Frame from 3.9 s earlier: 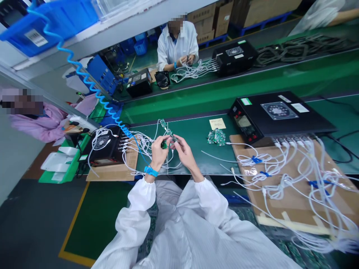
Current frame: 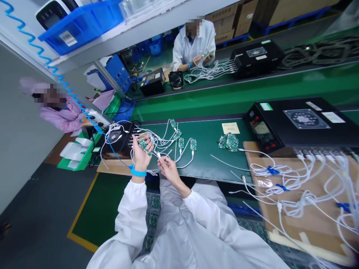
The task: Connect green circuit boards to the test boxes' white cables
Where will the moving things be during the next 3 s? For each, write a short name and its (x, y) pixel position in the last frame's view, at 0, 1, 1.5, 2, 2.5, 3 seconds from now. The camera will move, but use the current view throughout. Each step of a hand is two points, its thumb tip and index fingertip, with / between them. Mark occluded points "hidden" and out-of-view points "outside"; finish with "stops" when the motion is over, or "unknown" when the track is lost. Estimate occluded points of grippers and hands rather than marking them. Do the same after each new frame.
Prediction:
handful of green circuit boards: (145, 146) (147, 144) (148, 146) (151, 146) (156, 146) (154, 144)
left hand: (134, 134)/(145, 139) (143, 136)/(147, 140) (146, 135)/(148, 142) (151, 135)/(152, 143) (157, 136)/(155, 144) (154, 133)/(153, 141)

